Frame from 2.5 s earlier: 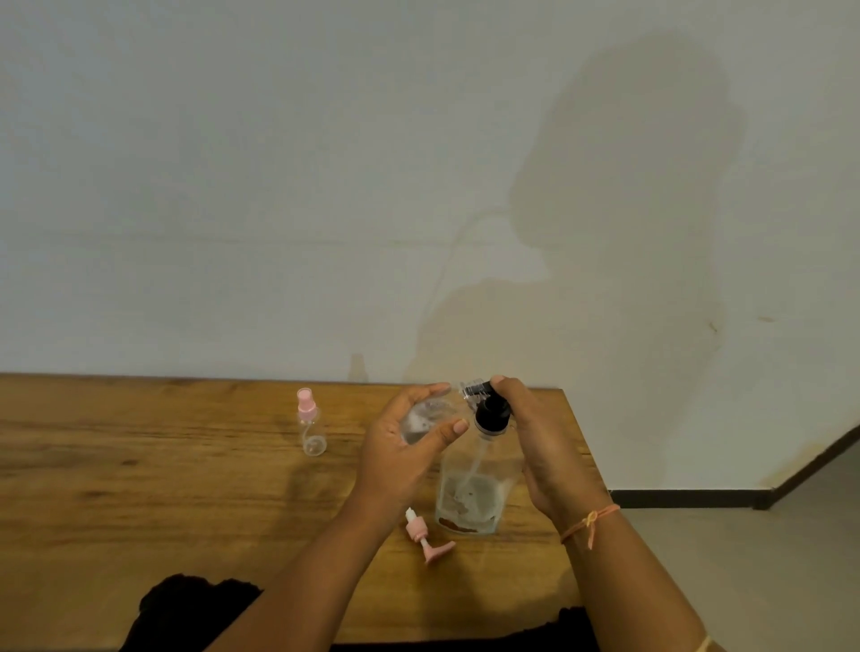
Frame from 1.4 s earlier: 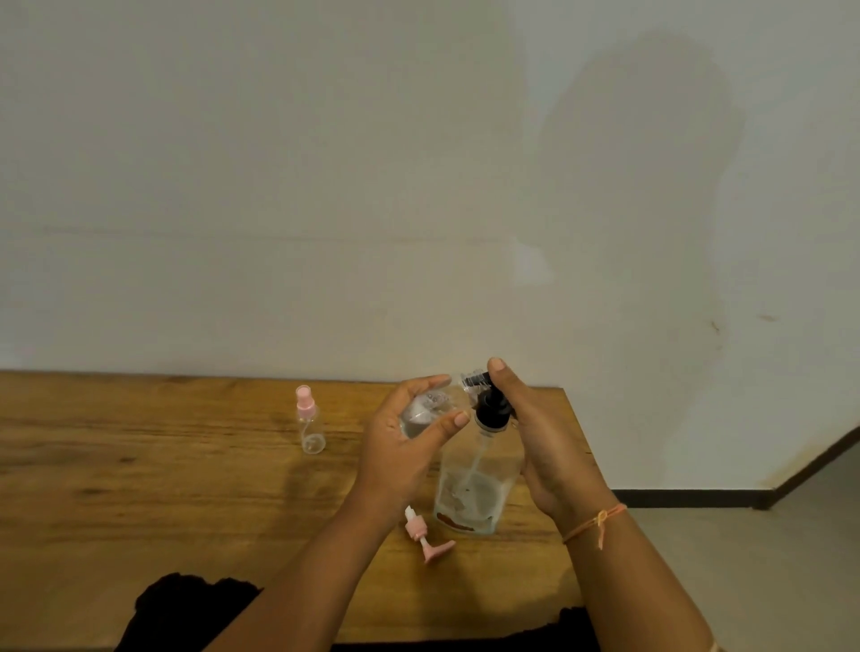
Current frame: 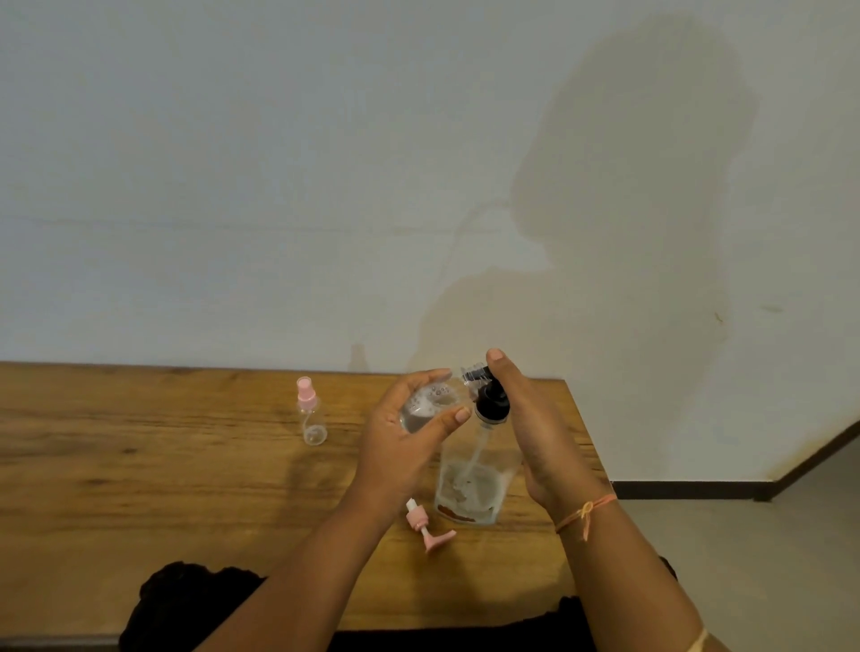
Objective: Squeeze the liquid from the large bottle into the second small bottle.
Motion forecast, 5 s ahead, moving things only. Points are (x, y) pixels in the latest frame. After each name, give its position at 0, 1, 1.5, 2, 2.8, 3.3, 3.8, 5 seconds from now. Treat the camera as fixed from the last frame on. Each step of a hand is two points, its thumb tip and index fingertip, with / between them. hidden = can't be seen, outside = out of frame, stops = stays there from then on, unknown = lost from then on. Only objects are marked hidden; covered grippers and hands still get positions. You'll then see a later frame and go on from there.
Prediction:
right hand: (493, 347)/(465, 375) (489, 367)/(469, 390) (490, 340)/(460, 382) (501, 342)/(475, 370) (495, 355)/(474, 372) (493, 354)/(470, 376) (490, 360)/(471, 382) (490, 349)/(468, 365)

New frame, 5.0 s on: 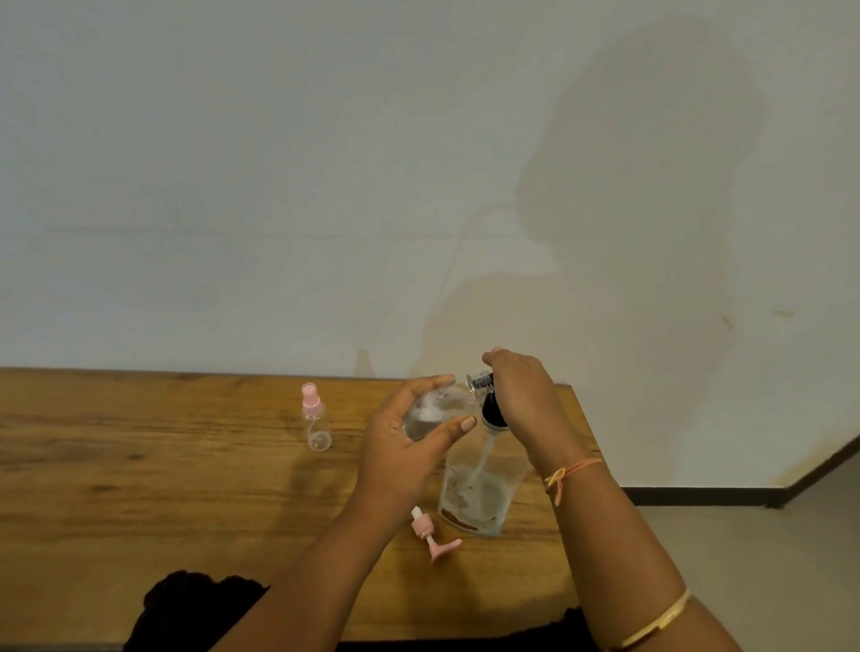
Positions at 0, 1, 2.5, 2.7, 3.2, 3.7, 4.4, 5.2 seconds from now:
right hand: (496, 355)/(473, 371) (492, 355)/(480, 369) (499, 363)/(465, 362) (494, 345)/(467, 349) (494, 347)/(463, 350) (493, 350)/(459, 354) stops

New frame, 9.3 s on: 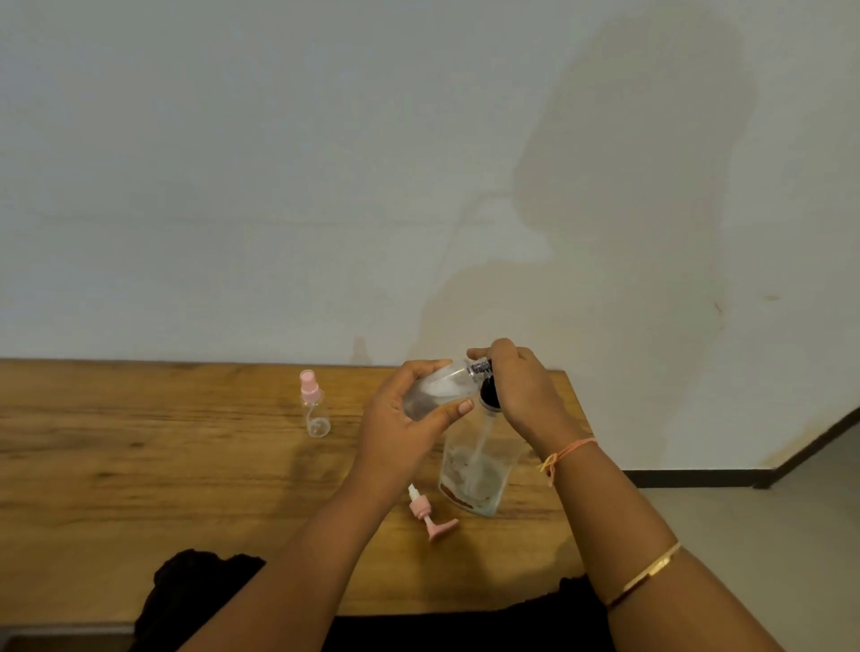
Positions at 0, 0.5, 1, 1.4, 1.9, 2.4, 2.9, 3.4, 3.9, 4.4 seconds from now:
right hand: (497, 343)/(453, 353) (494, 341)/(452, 353) (491, 340)/(449, 353) (498, 335)/(460, 338) (501, 331)/(463, 335) (491, 336)/(453, 340) (494, 335)/(455, 343) stops

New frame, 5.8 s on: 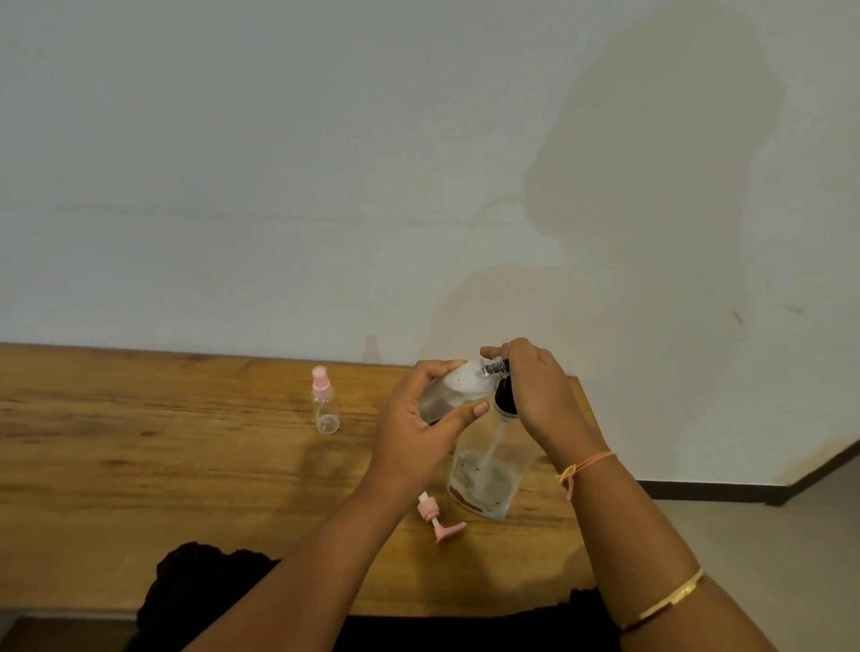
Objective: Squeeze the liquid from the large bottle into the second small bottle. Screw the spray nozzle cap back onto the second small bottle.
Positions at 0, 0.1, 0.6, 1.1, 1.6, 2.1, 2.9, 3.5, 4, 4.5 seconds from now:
small clear plastic bottle: (454, 390) (453, 392) (454, 391) (457, 389) (454, 389) (452, 391) (425, 385) (383, 410) (378, 421) (366, 415)
pink pump nozzle cap with tube: (431, 515) (431, 515) (431, 515) (431, 515) (431, 515) (431, 515) (431, 515) (431, 515) (416, 488) (434, 444)
left hand: (488, 402)/(469, 367) (486, 404)/(468, 369) (487, 404)/(470, 369) (489, 403)/(472, 369) (488, 406)/(470, 359) (491, 417)/(467, 364) (455, 399)/(435, 366) (410, 415)/(385, 396) (406, 428)/(375, 399) (391, 421)/(364, 397)
right hand: (515, 342)/(471, 350) (515, 347)/(471, 354) (515, 342)/(477, 353) (509, 340)/(466, 353) (512, 334)/(473, 344) (519, 327)/(480, 349) (542, 317)/(510, 337) (443, 425)/(441, 418) (413, 496)/(418, 479) (422, 434)/(422, 425)

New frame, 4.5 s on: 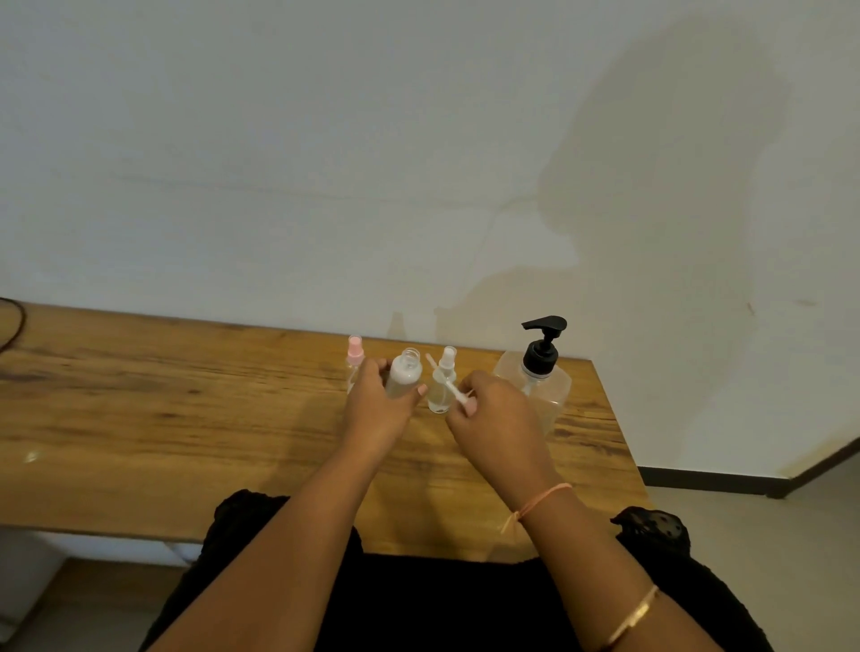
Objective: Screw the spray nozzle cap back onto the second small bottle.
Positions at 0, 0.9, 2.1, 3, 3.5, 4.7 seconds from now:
small clear plastic bottle: (402, 376) (418, 392) (449, 400) stops
pink pump nozzle cap with tube: (466, 402) (497, 379) (467, 357) (467, 350) stops
left hand: (425, 382)/(400, 361) (438, 402)/(419, 377) (472, 402)/(459, 375) (477, 405)/(465, 373) (479, 404)/(466, 375) (480, 407)/(461, 380)
right hand: (455, 393)/(454, 386) (470, 369)/(475, 357) (435, 367)/(474, 302) (439, 364)/(451, 340) (446, 364)/(450, 329) (455, 361)/(446, 342)

